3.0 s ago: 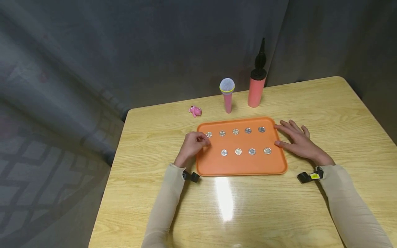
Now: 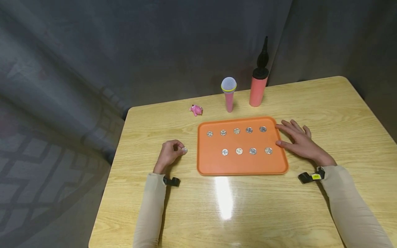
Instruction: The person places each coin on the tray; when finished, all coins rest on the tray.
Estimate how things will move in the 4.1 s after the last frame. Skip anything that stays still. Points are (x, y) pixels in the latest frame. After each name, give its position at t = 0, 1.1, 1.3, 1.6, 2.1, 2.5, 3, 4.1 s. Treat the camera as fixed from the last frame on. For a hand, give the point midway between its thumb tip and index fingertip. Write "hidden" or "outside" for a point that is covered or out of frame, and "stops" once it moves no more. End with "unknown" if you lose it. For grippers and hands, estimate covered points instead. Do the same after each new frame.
silver coin: (184, 149) (177, 147) (177, 145) (177, 143) (179, 141) (184, 140) (194, 141) (209, 151)
left hand: (186, 151) (176, 146) (175, 144) (176, 143) (178, 140) (184, 140) (194, 140) (211, 150)

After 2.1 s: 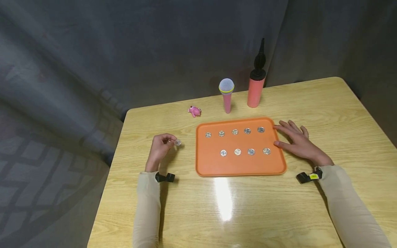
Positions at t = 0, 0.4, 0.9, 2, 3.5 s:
silver coin: (177, 143) (183, 141) (193, 142) (208, 152) hidden
left hand: (177, 141) (182, 141) (192, 141) (209, 151) unknown

